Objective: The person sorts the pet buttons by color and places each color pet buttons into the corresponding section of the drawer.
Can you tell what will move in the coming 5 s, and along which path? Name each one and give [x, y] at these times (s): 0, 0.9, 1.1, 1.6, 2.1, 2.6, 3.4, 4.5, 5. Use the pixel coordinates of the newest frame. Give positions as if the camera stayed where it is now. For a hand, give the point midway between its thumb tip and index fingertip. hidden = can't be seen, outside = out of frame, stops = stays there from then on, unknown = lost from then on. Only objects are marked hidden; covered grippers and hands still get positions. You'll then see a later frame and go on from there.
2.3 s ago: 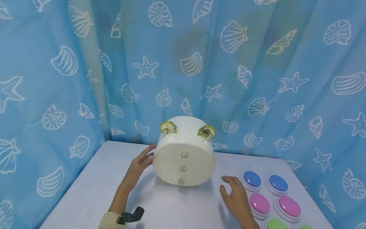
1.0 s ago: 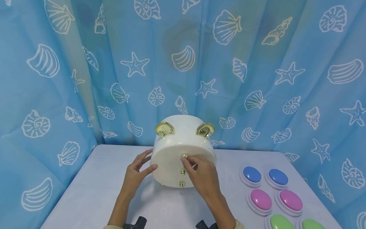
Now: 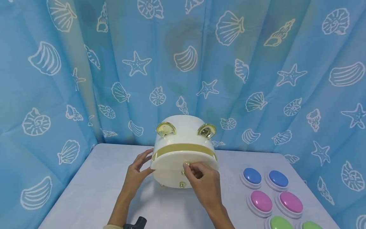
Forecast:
white arched drawer with gold knob: [185, 160] [185, 163] [185, 164] [185, 165] [185, 168] [185, 170] [185, 173] stops
right hand: [188, 167] [189, 174] [189, 175] [189, 178] [189, 181] [190, 184] [190, 191] [263, 211] [282, 228]

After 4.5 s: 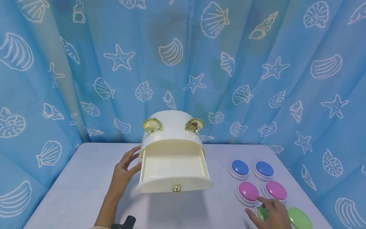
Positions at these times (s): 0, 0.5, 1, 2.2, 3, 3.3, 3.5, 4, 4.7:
green pet button: [266, 213] [268, 217] [269, 213] [214, 158] [173, 154] [166, 156] [164, 157] [163, 164] [163, 165]
right hand: [250, 202] [268, 217] [270, 212] [218, 155] [176, 152] [169, 153] [166, 154] [169, 149] [208, 156]

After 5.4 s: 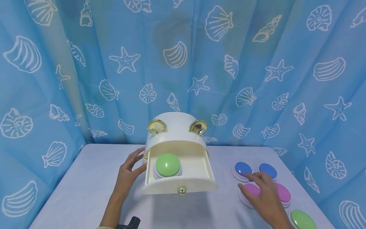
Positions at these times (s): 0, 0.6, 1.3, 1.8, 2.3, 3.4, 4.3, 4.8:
green pet button: [302, 221] [302, 221] hidden hidden hidden [246, 171] [219, 159] [207, 156]
right hand: [241, 177] [269, 194] unknown

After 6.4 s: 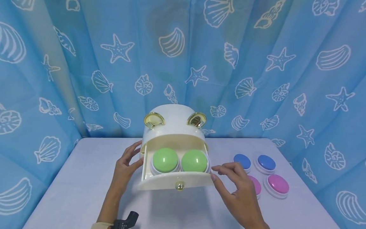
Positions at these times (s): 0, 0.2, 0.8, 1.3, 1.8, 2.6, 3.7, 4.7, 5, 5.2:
white arched drawer with gold knob: [177, 168] [177, 168] [177, 168] [175, 169] [174, 169] [175, 169] [176, 167] [176, 157] [176, 154] [176, 150]
green pet button: [165, 161] [165, 161] [165, 161] [165, 161] [165, 161] [165, 161] [163, 157] [163, 145] [163, 141] [163, 139]
green pet button: [194, 162] [194, 162] [194, 162] [194, 162] [194, 162] [194, 162] [194, 159] [193, 146] [191, 142] [192, 139]
right hand: [212, 170] [211, 179] [215, 169] [212, 170] [211, 169] [192, 198] [180, 181] [180, 166] [179, 160] [179, 157]

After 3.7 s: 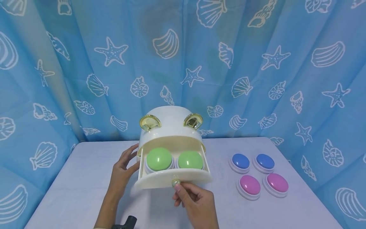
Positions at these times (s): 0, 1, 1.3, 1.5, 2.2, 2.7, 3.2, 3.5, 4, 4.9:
white arched drawer with gold knob: [173, 169] [173, 159] [172, 156] [172, 152] [172, 148] stops
white rectangular drawer with gold knob: hidden hidden [170, 166] [170, 166] [170, 166] [170, 166] [171, 163] [171, 166] [171, 168] [173, 175]
green pet button: [159, 160] [159, 147] [159, 144] [159, 141] hidden hidden hidden hidden hidden hidden
green pet button: [190, 161] [188, 148] [187, 143] [188, 140] hidden hidden hidden hidden hidden hidden
right hand: [177, 183] [177, 167] [176, 162] [176, 158] [175, 153] [176, 168] [173, 166] [174, 168] [175, 175] [176, 188]

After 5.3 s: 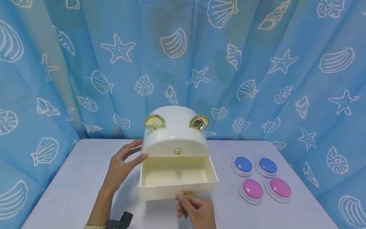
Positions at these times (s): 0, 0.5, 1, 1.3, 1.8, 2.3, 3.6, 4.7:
pink pet button: [252, 190] [252, 190] [252, 190] [252, 190] [252, 190] [252, 190] [251, 181] [211, 172]
right hand: [181, 195] [181, 198] [183, 201] [207, 204] [249, 188] [254, 189] [253, 180] [213, 171]

